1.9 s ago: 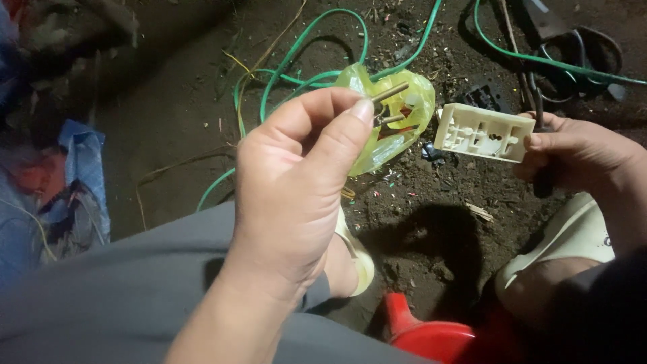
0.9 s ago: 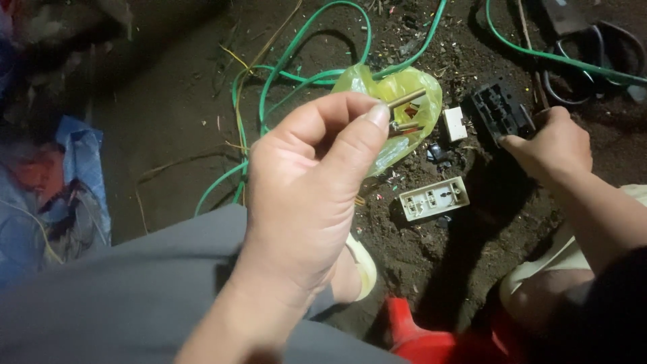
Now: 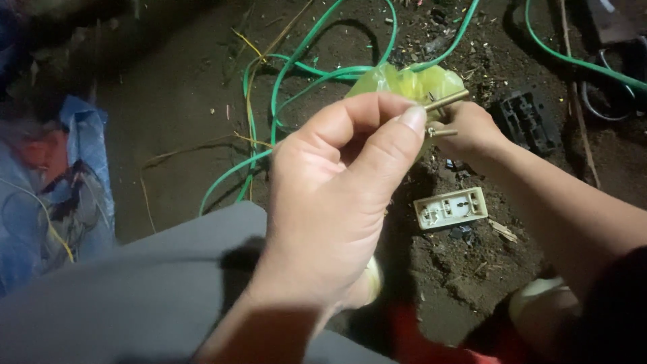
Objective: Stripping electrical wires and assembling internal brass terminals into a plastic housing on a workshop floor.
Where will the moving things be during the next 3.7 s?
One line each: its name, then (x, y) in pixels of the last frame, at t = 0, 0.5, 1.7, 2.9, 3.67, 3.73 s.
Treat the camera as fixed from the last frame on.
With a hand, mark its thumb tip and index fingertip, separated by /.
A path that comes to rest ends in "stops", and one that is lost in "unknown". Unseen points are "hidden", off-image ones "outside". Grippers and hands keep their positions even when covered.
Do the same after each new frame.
brass pins with yellow wire: (441, 113) (437, 113) (457, 117) (495, 127) (502, 128) (503, 128)
black plastic socket base: (528, 122) (528, 122) (537, 108) (480, 161) (470, 173) (472, 173)
yellow plastic bag: (411, 86) (359, 69) (420, 62) stops
black-handled hand tool: (449, 92) (409, 67) (559, 114) (470, 215) hidden hidden
left hand: (413, 134)/(415, 113) (407, 131)/(416, 117) (428, 134)/(430, 119) (467, 144)/(471, 127) (470, 146)/(480, 133) (470, 145)/(480, 131)
right hand: (434, 130)/(436, 132) (396, 88)/(386, 78) (518, 134)/(582, 116) (459, 146)/(454, 165) (468, 151)/(499, 143) (469, 147)/(507, 138)

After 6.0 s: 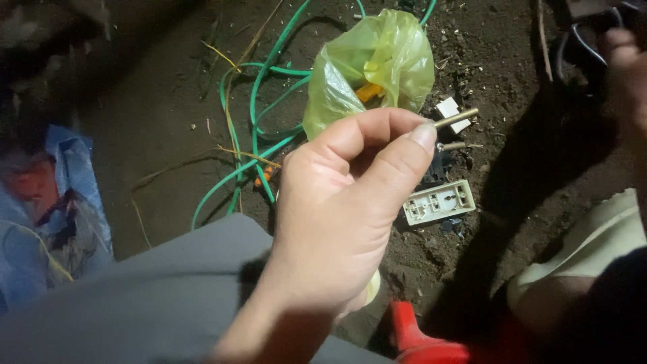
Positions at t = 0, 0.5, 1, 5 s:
brass pins with yellow wire: (450, 127) (448, 126) (467, 136) (301, 192)
large black scissors: (594, 30) hidden hidden (528, 49)
left hand: (422, 147)/(428, 133) (417, 148)/(422, 129) (434, 159)/(440, 142) (254, 214)/(265, 188)

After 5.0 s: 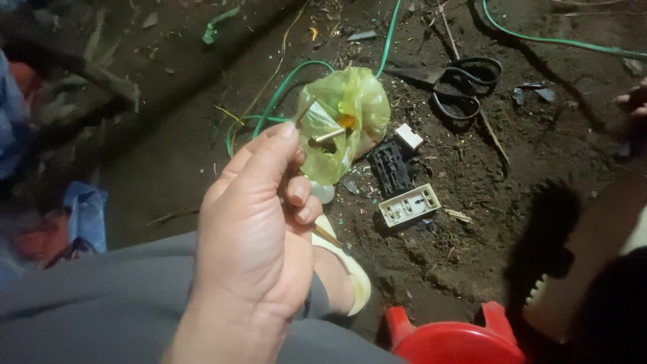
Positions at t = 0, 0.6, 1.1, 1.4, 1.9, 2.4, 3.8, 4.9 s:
brass pins with yellow wire: (310, 126) (339, 111) (341, 118) (336, 117) (311, 131) (202, 178) (204, 192) (252, 175)
cream plastic socket housing: (409, 206) (409, 206) (409, 206) (409, 206) (409, 206) (409, 206) (424, 170) (430, 138)
black-handled hand tool: hidden (600, 113) (607, 118) (588, 111) (561, 122) (448, 109) hidden (451, 136)
left hand: (282, 136)/(288, 129) (313, 121)/(317, 114) (317, 125)/(318, 122) (312, 127)/(313, 123) (283, 138)/(287, 135) (166, 189)/(176, 181) (178, 205)/(190, 189) (225, 187)/(238, 179)

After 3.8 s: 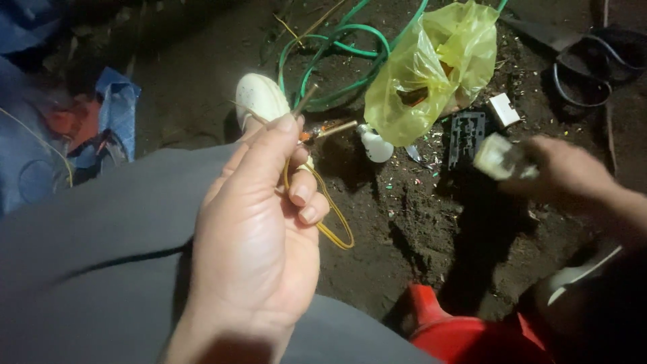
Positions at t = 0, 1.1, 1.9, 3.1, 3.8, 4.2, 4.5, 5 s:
brass pins with yellow wire: (312, 120) (367, 115) (374, 118) (368, 123) (387, 128) (387, 128) (385, 127) (383, 122)
cream plastic socket housing: (503, 160) (536, 124) (455, 195) (454, 212) stops
black plastic socket base: (466, 140) (466, 140) (466, 140) (492, 120) (449, 174) (439, 199) (437, 177) (449, 174)
black-handled hand tool: hidden (556, 128) hidden hidden (481, 178) (465, 197) (473, 176) (480, 111)
left hand: (286, 128)/(294, 114) (337, 121)/(345, 115) (345, 125)/(353, 119) (342, 129)/(350, 124) (359, 132)/(365, 126) (361, 131)/(369, 128) (362, 130)/(369, 126) (353, 128)/(356, 122)
right hand: (512, 189)/(517, 163) (510, 155)/(561, 124) (459, 224)/(468, 192) (488, 155)/(512, 154) (477, 194)/(480, 198) (470, 218)/(463, 223) (465, 203)/(464, 199) (447, 81)/(443, 82)

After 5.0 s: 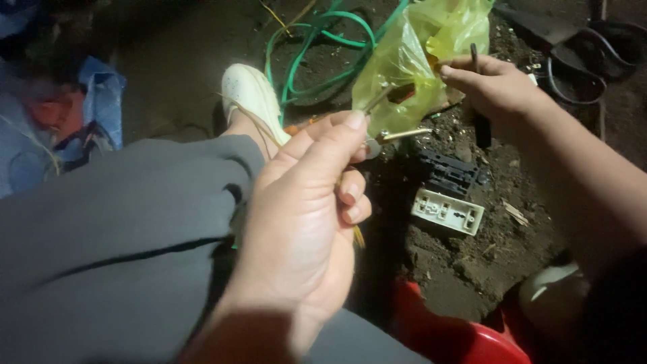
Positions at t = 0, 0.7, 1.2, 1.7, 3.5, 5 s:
brass pins with yellow wire: (382, 121) (371, 119) (363, 123) (356, 123) (371, 118) (393, 137)
yellow plastic bag: (420, 56) (421, 51) (425, 47) (434, 47) outside (452, 21)
black-handled hand tool: (480, 106) (469, 82) (462, 61) outside hidden (548, 100)
left hand: (349, 127)/(353, 120) (341, 126)/(349, 121) (333, 130)/(337, 125) (329, 129)/(330, 128) (341, 123)/(347, 119) (372, 141)/(373, 137)
right hand: (447, 73)/(443, 74) (440, 74)/(447, 86) (438, 22)/(435, 33) (472, 25)/(479, 24) outside (514, 122)/(567, 107)

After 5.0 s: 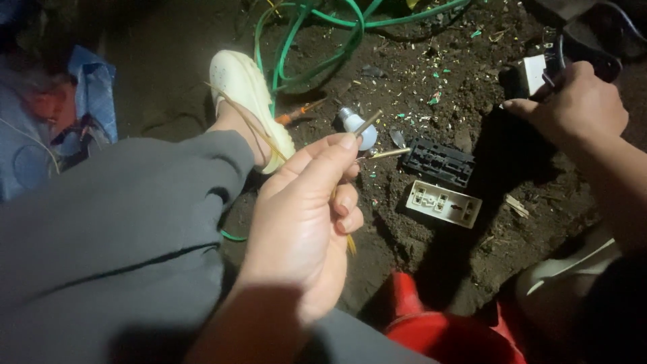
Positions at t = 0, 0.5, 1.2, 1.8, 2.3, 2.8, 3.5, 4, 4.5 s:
brass pins with yellow wire: (369, 141) (373, 140) (386, 143) (393, 142) (396, 145) stops
cream plastic socket housing: (444, 204) (444, 204) (444, 204) (444, 204) (444, 204) (444, 204) (444, 204) (441, 211) (441, 172)
black plastic socket base: (440, 163) (440, 163) (447, 163) (427, 171) (397, 222) (441, 130) (406, 110) stops
small white plug adapter: (535, 74) (532, 76) (549, 83) stops
black-handled hand tool: (549, 81) (557, 69) hidden hidden hidden hidden hidden hidden hidden
left hand: (345, 146)/(350, 139) (350, 146)/(352, 140) (361, 148)/(364, 144) (368, 146)/(371, 143) (371, 150)/(374, 146) (370, 150)/(372, 147) (371, 148)/(373, 144) (373, 152)/(374, 144) (372, 154)/(376, 146)
right hand: (512, 105)/(570, 88) (532, 91)/(577, 75) (458, 196)/(492, 164) (431, 197)/(467, 173) (401, 245)/(425, 215) (434, 162)/(474, 152) (457, 199)/(458, 185) (456, 221)/(451, 192) (436, 200)/(439, 185)

